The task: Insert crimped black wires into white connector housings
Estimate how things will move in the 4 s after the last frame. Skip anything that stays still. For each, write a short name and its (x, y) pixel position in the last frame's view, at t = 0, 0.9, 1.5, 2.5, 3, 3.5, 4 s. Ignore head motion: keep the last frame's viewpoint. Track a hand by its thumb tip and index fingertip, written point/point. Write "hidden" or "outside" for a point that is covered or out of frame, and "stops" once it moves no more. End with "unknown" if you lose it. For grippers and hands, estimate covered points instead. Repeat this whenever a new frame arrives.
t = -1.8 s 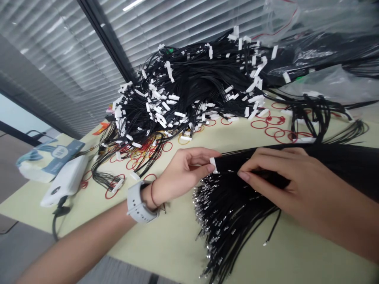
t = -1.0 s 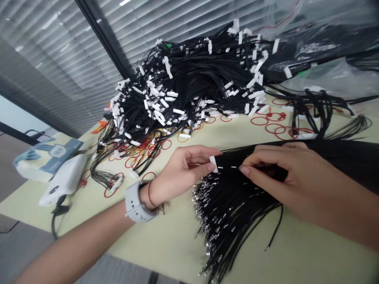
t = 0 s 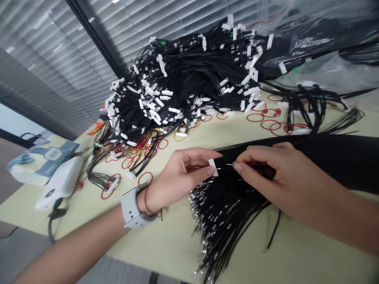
white connector with black wires: (213, 166) (215, 169) (214, 169) (218, 169) (217, 168) (218, 169) (220, 175)
left hand: (221, 167)/(223, 158) (222, 171)/(223, 160) (224, 172)/(225, 161) (228, 172)/(227, 161) (225, 169)/(226, 159) (226, 172)/(228, 161) (229, 178)/(230, 166)
right hand: (233, 163)/(235, 173) (235, 169)/(239, 181) (237, 168)/(237, 177) (238, 166)/(235, 171) (247, 173)/(236, 176) (247, 176)/(236, 179) (245, 181)/(234, 184)

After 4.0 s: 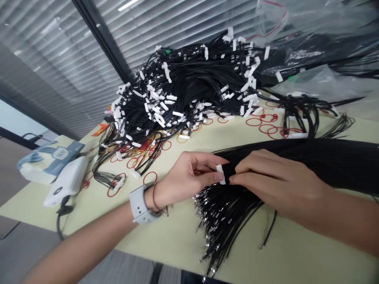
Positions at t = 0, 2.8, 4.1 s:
white connector with black wires: (221, 174) outside (221, 59)
bundle of crimped black wires: (246, 197) (372, 165) (312, 169)
left hand: (230, 177)/(231, 166) (277, 165)/(272, 144) (259, 228)/(248, 179)
right hand: (244, 180)/(234, 182) outside (234, 47)/(241, 50)

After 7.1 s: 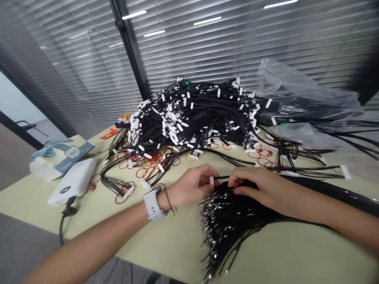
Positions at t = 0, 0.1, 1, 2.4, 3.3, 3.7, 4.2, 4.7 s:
white connector with black wires: (212, 181) (213, 183) (211, 175) (209, 173) (214, 180) (217, 182) stops
left hand: (215, 187)/(218, 181) (216, 190)/(218, 182) (216, 180)/(217, 171) (214, 177)/(214, 170) (219, 185)/(221, 179) (223, 188)/(225, 181) (225, 187)/(226, 181) (227, 189)/(228, 183)
right hand: (232, 187)/(230, 190) (233, 190)/(228, 191) (238, 178)/(237, 182) (238, 182)/(236, 188) (236, 184)/(235, 188) (235, 184)/(234, 189) stops

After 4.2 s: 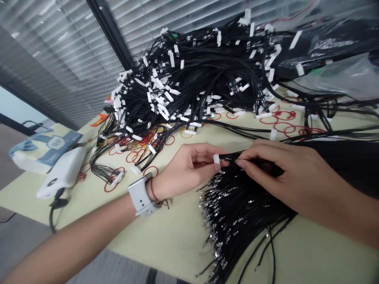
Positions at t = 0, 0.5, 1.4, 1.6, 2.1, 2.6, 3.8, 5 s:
white connector with black wires: (217, 160) (217, 160) (221, 164) (221, 165) (222, 160) (217, 159) (222, 162) (226, 169)
left hand: (226, 165)/(228, 157) (229, 167)/(231, 160) (231, 171)/(237, 162) (232, 172)/(241, 161) (232, 166)/(235, 156) (227, 163)/(230, 153) (231, 169)/(237, 160) (233, 178)/(238, 162)
right hand: (242, 159)/(239, 165) (241, 162)/(237, 166) (240, 162)/(238, 168) (239, 165)/(236, 168) (262, 150)/(253, 150) (251, 158)/(238, 150) (258, 162)/(249, 158) (247, 166)/(242, 165)

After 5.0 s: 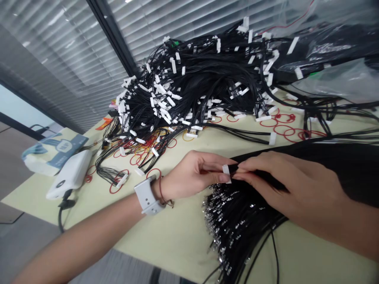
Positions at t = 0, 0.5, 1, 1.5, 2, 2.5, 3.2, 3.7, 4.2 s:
white connector with black wires: (226, 171) (220, 158) (215, 157) (217, 160) (217, 160) (218, 161) (219, 162) stops
left hand: (233, 179)/(238, 164) (228, 165)/(231, 153) (222, 162)/(226, 152) (224, 165)/(227, 155) (224, 164)/(226, 156) (226, 164)/(228, 155) (227, 165)/(231, 156) (227, 167)/(232, 158) (229, 168)/(234, 158)
right hand: (246, 168)/(242, 167) (257, 170)/(237, 169) (251, 189)/(243, 197) (242, 169)/(240, 177) (243, 163)/(245, 171) (241, 167)/(244, 174) (241, 167)/(241, 174) (240, 169)/(240, 177) (243, 169)/(242, 179)

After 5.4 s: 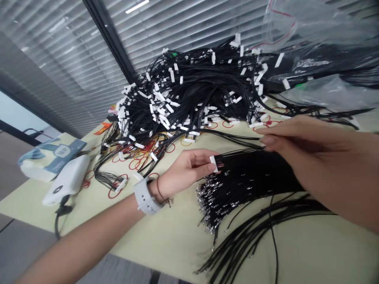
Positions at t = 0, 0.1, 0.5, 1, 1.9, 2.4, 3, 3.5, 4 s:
white connector with black wires: (214, 163) (214, 163) (215, 165) (218, 166) (215, 163) (216, 164) (217, 167) (221, 163) (222, 150)
left hand: (221, 166)/(222, 156) (222, 166)/(223, 157) (224, 168)/(227, 160) (227, 169)/(230, 162) (224, 166)/(225, 157) (224, 167)/(229, 158) (222, 171)/(227, 161) (220, 173)/(229, 146) (218, 156)/(223, 147)
right hand: (265, 136)/(256, 138) (262, 150)/(244, 145) (242, 166)/(233, 158) (239, 167)/(230, 161) (240, 167)/(227, 164) (241, 170)/(231, 159) (240, 171)/(229, 164) (237, 164)/(232, 159) (274, 229)/(264, 226)

